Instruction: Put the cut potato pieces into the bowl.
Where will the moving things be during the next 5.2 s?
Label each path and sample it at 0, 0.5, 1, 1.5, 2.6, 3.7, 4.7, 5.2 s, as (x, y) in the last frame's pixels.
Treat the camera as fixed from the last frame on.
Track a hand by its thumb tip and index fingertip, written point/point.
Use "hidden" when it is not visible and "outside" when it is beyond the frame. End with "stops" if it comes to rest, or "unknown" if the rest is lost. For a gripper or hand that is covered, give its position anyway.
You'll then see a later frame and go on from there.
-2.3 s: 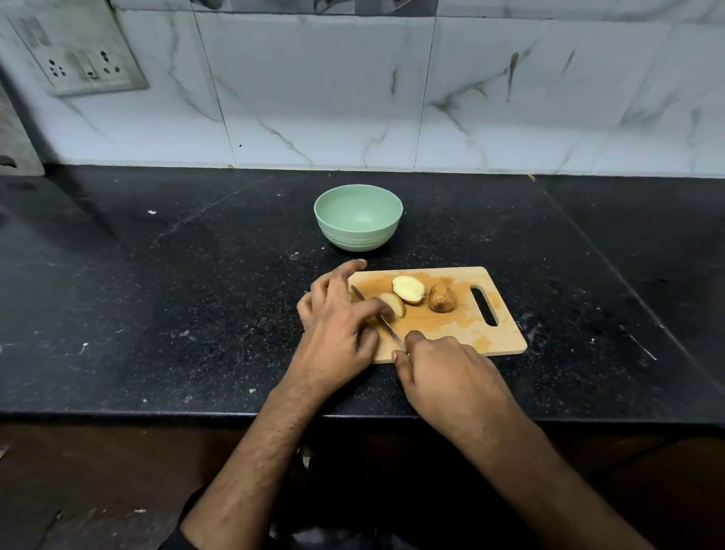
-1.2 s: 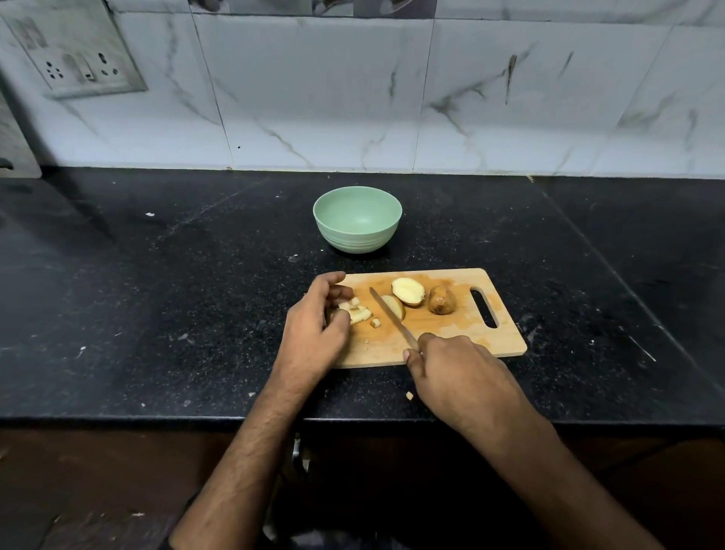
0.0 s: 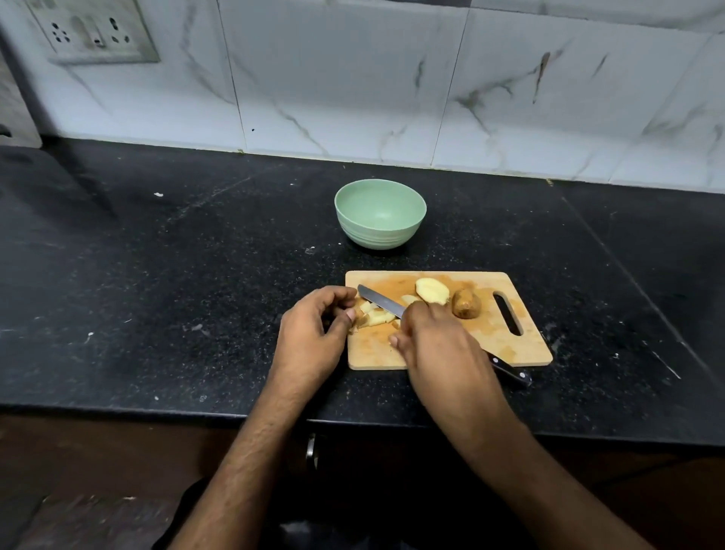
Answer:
black-handled kitchen knife: (425, 322) (450, 331) stops
bunch of diced potato pieces: (374, 314) (374, 313) (370, 321) (371, 309) (450, 297) hidden (409, 194) (383, 213)
left hand: (349, 311)/(355, 289) (351, 301)/(358, 257) (314, 286)/(322, 268) (329, 284)/(333, 267) (393, 319)/(402, 313) (364, 314)/(376, 320) (385, 184)/(389, 175) (363, 179)/(366, 171)
right hand: (393, 328)/(405, 308) (384, 316)/(386, 296) (343, 322)/(344, 307) (356, 303)/(366, 300) (431, 255)/(424, 269) (390, 296)/(397, 303) (401, 182)/(402, 181) (385, 191)/(373, 178)

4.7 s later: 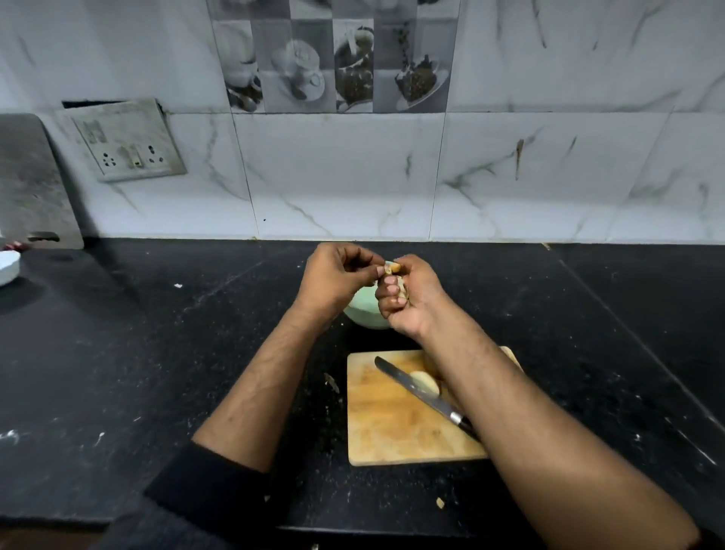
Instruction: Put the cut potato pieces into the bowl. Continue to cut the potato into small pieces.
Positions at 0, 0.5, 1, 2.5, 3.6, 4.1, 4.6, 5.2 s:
black-handled kitchen knife: (451, 414) (451, 414) (451, 414) (451, 414) (412, 464) (449, 455) (441, 485) (435, 500)
bunch of diced potato pieces: (399, 285) (380, 297) (380, 309) stops
small potato half: (425, 383) (425, 383) (425, 383) (419, 387) (386, 420) (381, 416) (383, 404) (383, 395)
left hand: (377, 274)/(380, 267) (359, 267)/(361, 259) (357, 279)/(364, 271) (376, 395)/(381, 379) (382, 421)/(379, 399) (380, 415)/(370, 410) (389, 409)/(378, 388) (394, 403)/(382, 380)
right hand: (393, 270)/(392, 271) (382, 273)/(370, 263) (386, 223)/(373, 259) (418, 377)/(404, 358) (409, 410)/(395, 382) (461, 414)/(431, 395) (419, 433)/(412, 405) (414, 450)/(403, 408)

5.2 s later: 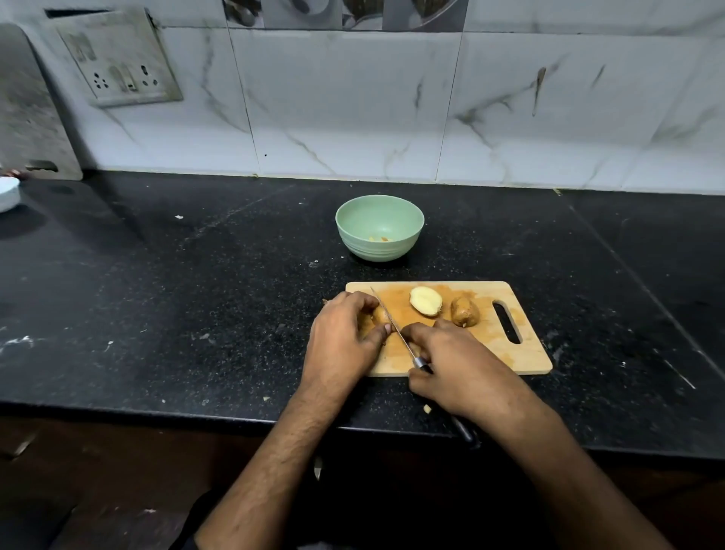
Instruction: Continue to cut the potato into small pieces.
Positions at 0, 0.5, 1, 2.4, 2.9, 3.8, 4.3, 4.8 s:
black-handled kitchen knife: (417, 359) (427, 335) (426, 349) (401, 335) (433, 371) (421, 307) (410, 318) (431, 323)
left hand: (389, 324)/(378, 303) (387, 321)/(376, 302) (384, 319)/(376, 305) (376, 315)/(378, 315) (378, 317)/(380, 318) (395, 320)/(380, 284) (380, 317)/(375, 294) (381, 318)/(378, 293)
right hand: (406, 363)/(398, 328) (409, 331)/(408, 319) (408, 343)/(416, 346) (414, 349)/(405, 340) (439, 382)/(443, 391) (408, 299)/(407, 310) (396, 309)/(396, 318) (407, 313)/(413, 319)

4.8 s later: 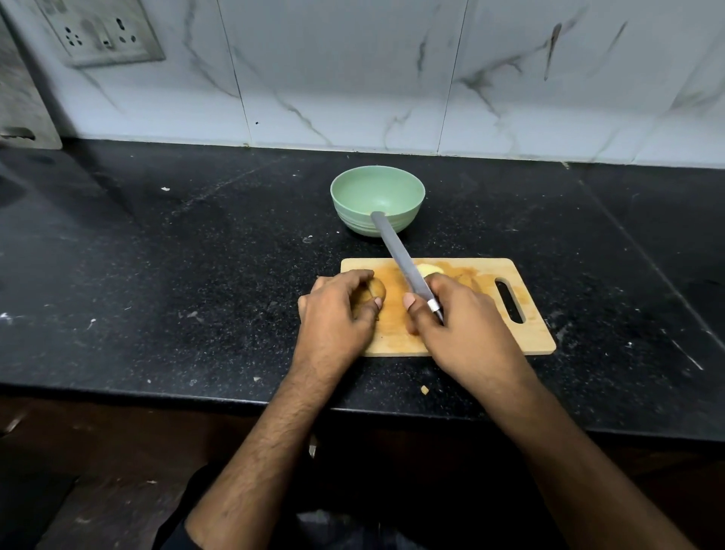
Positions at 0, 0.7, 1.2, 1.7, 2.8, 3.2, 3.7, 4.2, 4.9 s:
black-handled kitchen knife: (431, 302) (417, 329) (413, 317) (411, 315) (403, 307) (399, 308) (420, 345) (436, 329) (437, 332)
left hand: (378, 296)/(375, 269) (379, 295)/(375, 270) (381, 295)/(373, 272) (380, 295)/(372, 275) (380, 294)/(372, 276) (380, 295)/(372, 278) (380, 292)/(372, 277) (384, 294)/(372, 276) (391, 294)/(389, 280)
right hand: (405, 291)/(412, 297) (403, 325)/(411, 323) (405, 316)/(416, 335) (411, 319)/(412, 328) (403, 316)/(402, 309) (402, 322)/(398, 307) (423, 360)/(424, 355) (433, 336)/(433, 338) (428, 329)/(428, 338)

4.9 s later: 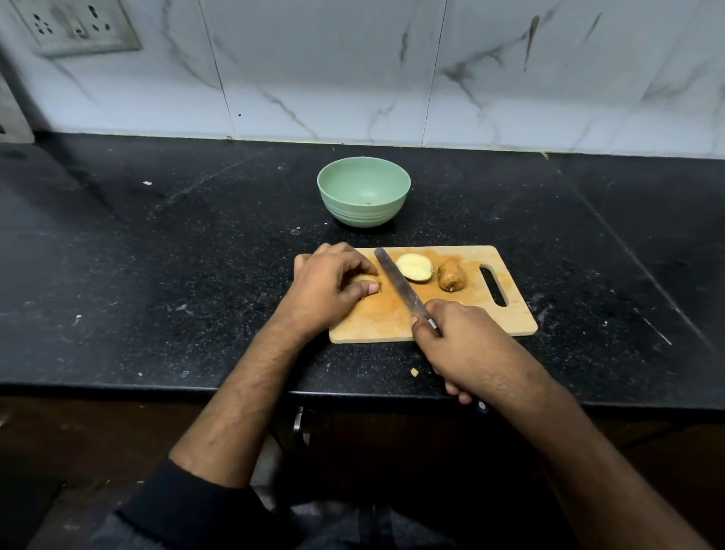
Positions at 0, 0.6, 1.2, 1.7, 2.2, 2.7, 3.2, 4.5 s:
black-handled kitchen knife: (425, 316) (412, 310) (412, 310) (402, 317) (391, 305) (407, 331) (418, 315) (402, 336)
left hand: (380, 282)/(377, 268) (371, 282)/(360, 265) (370, 280)/(359, 273) (362, 278)/(357, 278) (362, 280)/(361, 281) (360, 280)/(359, 277) (363, 287)/(348, 267) (353, 285)/(352, 282)
right hand: (416, 313)/(417, 322) (405, 310)/(414, 311) (401, 309)/(414, 317) (399, 317)/(401, 313) (404, 313)/(395, 302) (414, 336)/(410, 331) (412, 314)/(414, 318) (405, 346)/(403, 339)

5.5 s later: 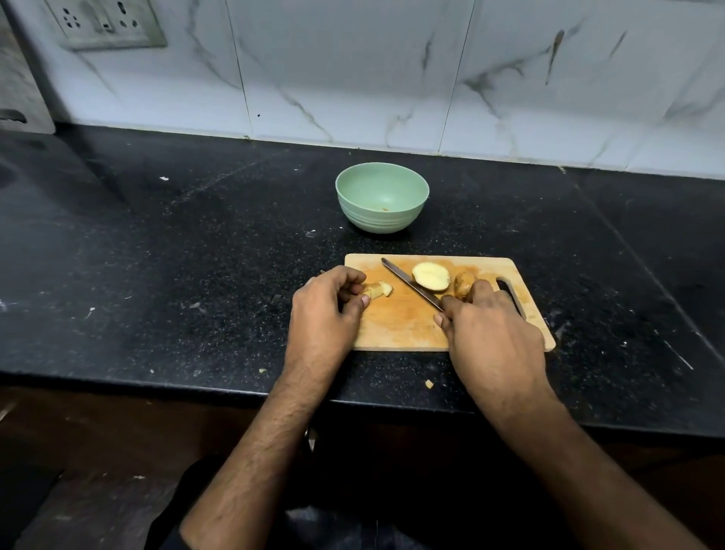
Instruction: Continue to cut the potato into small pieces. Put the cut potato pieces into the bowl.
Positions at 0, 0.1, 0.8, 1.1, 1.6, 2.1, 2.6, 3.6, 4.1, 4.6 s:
black-handled kitchen knife: (437, 305) (440, 303) (451, 317) stops
small potato half: (375, 290) (375, 291) (362, 286) (366, 290) (400, 274) (413, 215) (386, 182) (375, 184) (369, 177) (387, 205)
left hand: (366, 296)/(366, 278) (366, 296)/(365, 278) (350, 284)/(350, 266) (357, 291)/(365, 279) (366, 267)/(370, 260) (391, 189)/(393, 181) (373, 182)/(382, 172) (361, 181)/(367, 174) (362, 175)/(369, 169) (356, 171)/(364, 160)
right hand: (439, 309)/(443, 298) (437, 308)/(449, 292) (371, 292)/(359, 283) (374, 285)/(367, 278) (402, 267)/(391, 260) (413, 204)/(403, 200) (396, 171)/(396, 175) (385, 182)/(383, 173) (372, 160)/(372, 174) (397, 166)/(391, 165)

